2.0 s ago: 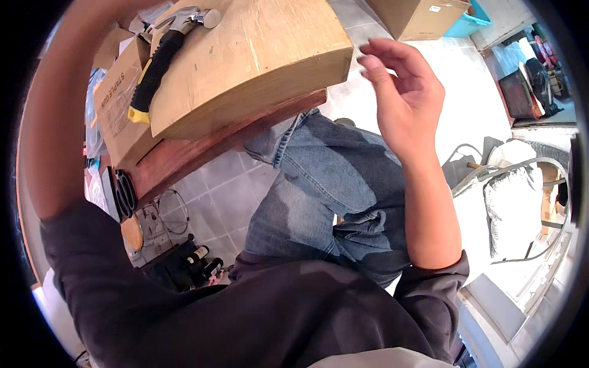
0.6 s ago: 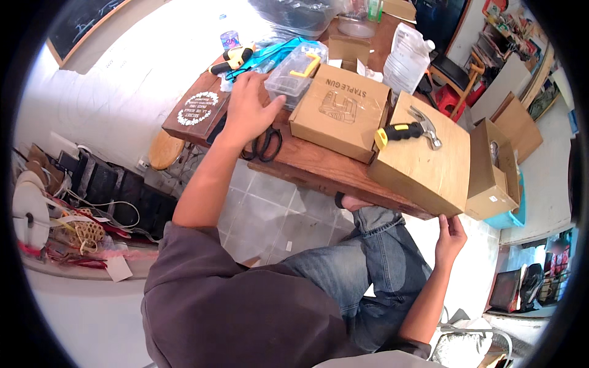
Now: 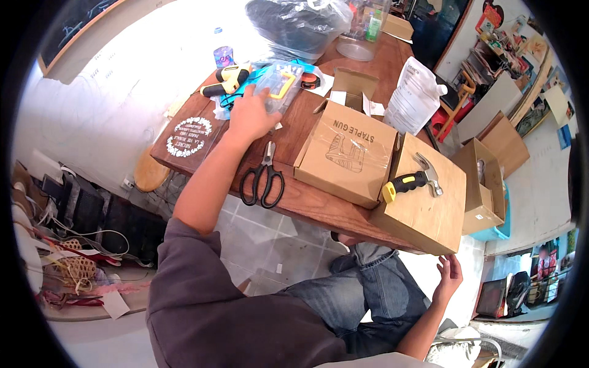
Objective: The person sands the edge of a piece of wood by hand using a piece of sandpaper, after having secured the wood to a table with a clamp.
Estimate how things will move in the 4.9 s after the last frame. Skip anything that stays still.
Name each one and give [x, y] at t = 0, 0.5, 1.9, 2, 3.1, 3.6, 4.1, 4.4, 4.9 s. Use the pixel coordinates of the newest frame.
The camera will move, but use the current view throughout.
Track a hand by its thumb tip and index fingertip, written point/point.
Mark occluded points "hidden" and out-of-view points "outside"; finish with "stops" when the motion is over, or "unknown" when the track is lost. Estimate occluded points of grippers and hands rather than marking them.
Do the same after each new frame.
reddish-brown sandpaper: hidden hidden [374, 32] [395, 25] [390, 272] [381, 276] [379, 279] [378, 279] [401, 268]
left hand: [277, 115]/[267, 89] [350, 83]/[350, 67] [362, 38]/[367, 30] [374, 31]/[385, 21] [359, 289]/[359, 270] [370, 281]/[373, 262] [360, 284]/[379, 273] [368, 278]/[374, 272] [399, 265]/[404, 260]
right hand: [448, 260]/[451, 252] [460, 264]/[459, 259] [461, 265]/[462, 259] [467, 266]/[469, 260] [412, 277]/[417, 270] [395, 277]/[403, 267] [390, 279]/[391, 264] [385, 287]/[391, 276] [400, 275]/[403, 275]

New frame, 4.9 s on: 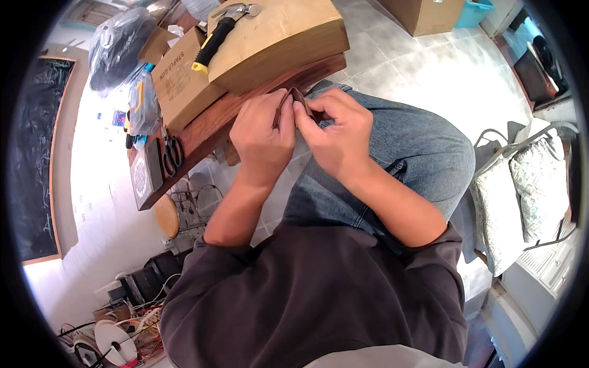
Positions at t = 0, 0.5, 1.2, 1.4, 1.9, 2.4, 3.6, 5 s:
light wooden box: [278, 41] [278, 41] [273, 40] [269, 41] [264, 54] [263, 59] stops
reddish-brown sandpaper: [292, 103] [271, 91] [210, 32] [208, 28] [292, 103] [303, 91] [321, 90] [281, 78]
left hand: [288, 102]/[282, 93] [282, 89]/[269, 69] [220, 28]/[211, 23] [219, 25]/[210, 17] [295, 101]/[279, 92] [303, 85]/[283, 79] [306, 82]/[293, 79] [311, 79]/[300, 76]
right hand: [299, 110]/[305, 106] [316, 86]/[315, 61] [317, 15]/[323, 11] [313, 25]/[327, 17] [304, 38]/[290, 16] [303, 39]/[290, 16] [310, 41]/[294, 16] [310, 39]/[298, 18]

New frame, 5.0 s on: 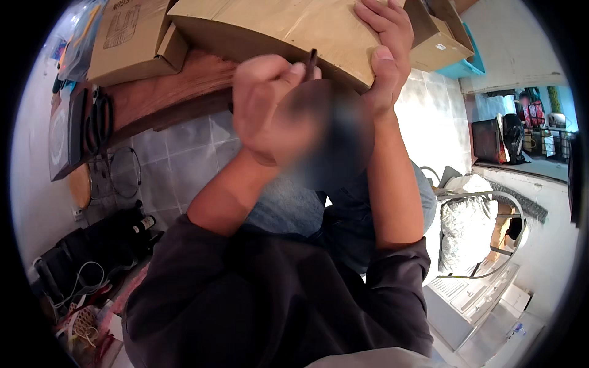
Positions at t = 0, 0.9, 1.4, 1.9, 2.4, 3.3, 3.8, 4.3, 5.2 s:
light wooden box: [283, 32] [286, 30] [287, 29] hidden hidden [289, 17] [291, 16] [291, 15] [300, 14]
reddish-brown sandpaper: [310, 74] [325, 102] [355, 120] [336, 109] [321, 99] [292, 82] [323, 101] [305, 92] [301, 99]
left hand: [345, 94]/[347, 91] [328, 86]/[321, 83] [341, 105]/[343, 98] [325, 92]/[327, 84] [317, 86]/[317, 76] [320, 89]/[326, 84] [310, 79]/[312, 74] [313, 81]/[311, 76] [316, 86]/[306, 79]

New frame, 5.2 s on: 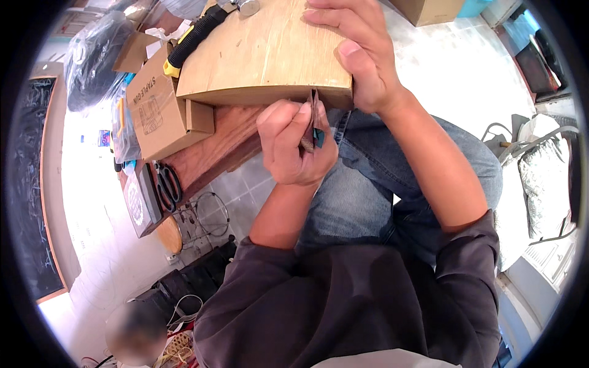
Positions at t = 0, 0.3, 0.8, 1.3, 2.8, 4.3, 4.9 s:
reddish-brown sandpaper: [312, 123] [310, 124] [304, 134] [311, 127] [309, 122] [345, 120] [331, 120]
left hand: [321, 104]/[307, 105] [319, 107]/[307, 105] [311, 110]/[294, 113] [317, 106]/[306, 106] [310, 107]/[291, 107] [334, 123]/[319, 109] [334, 100]/[311, 100]
right hand: [343, 50]/[321, 14] [345, 51]/[323, 14] [343, 52]/[321, 15] [346, 49]/[323, 14] [348, 51]/[325, 16] [359, 44]/outside [359, 57]/[344, 6]

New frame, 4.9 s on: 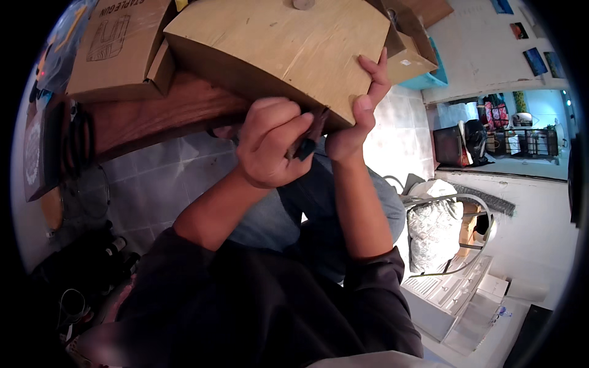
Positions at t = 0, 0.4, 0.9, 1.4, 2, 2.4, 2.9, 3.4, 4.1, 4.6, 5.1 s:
light wooden box: [281, 53] [281, 58] [285, 58] [300, 50] [302, 44] [284, 52] [297, 40] [311, 40] [325, 45] [327, 47] [330, 49]
reddish-brown sandpaper: [310, 134] [312, 133] [310, 133] [297, 122] [287, 121] [241, 137] [254, 120] [281, 111] [290, 112] [287, 107] [289, 113]
left hand: [314, 116]/[310, 110] [311, 119]/[312, 118] [319, 121]/[318, 113] [308, 116]/[298, 106] [289, 111]/[280, 101] [207, 105]/[237, 102] [270, 123]/[248, 96] [297, 108]/[279, 115] [305, 108]/[284, 116] stops
right hand: [364, 98]/[367, 50] [363, 95]/[368, 49] [363, 99]/[368, 52] [348, 96]/[360, 53] [335, 90]/[352, 54] [357, 90]/[360, 53] [341, 88]/[353, 54] [340, 85]/[349, 54] [340, 84]/[358, 54] [340, 83]/[358, 55] [340, 85]/[361, 58]

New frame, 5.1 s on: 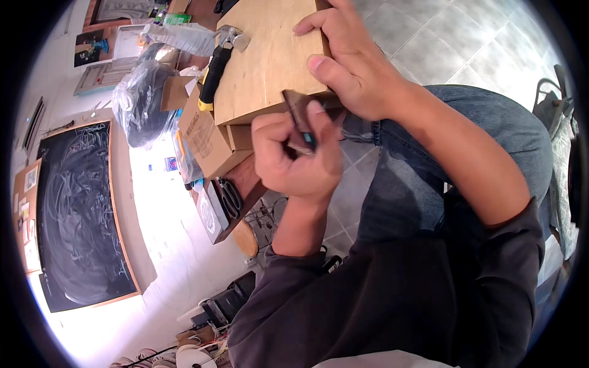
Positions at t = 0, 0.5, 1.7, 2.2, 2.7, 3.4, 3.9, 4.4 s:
light wooden box: [271, 60] [267, 66] [272, 55] [265, 56] [270, 61] [277, 54] [278, 51] [276, 48]
reddish-brown sandpaper: [300, 121] [276, 128] [204, 130] [223, 108] [226, 110] [227, 109] [224, 107] [216, 102]
left hand: [310, 106]/[296, 128] [296, 106]/[283, 128] [210, 119]/[205, 122] [230, 94]/[218, 100] [234, 95]/[217, 100] [233, 96]/[220, 100] [232, 94]/[220, 98] [227, 93]/[216, 91]
right hand: [314, 64]/[309, 24] [315, 66]/[307, 26] [302, 93]/[300, 49] [316, 93]/[314, 75] [326, 93]/[311, 76] [321, 180]/[296, 164] [381, 69]/[381, 58] [349, 109]/[336, 38]

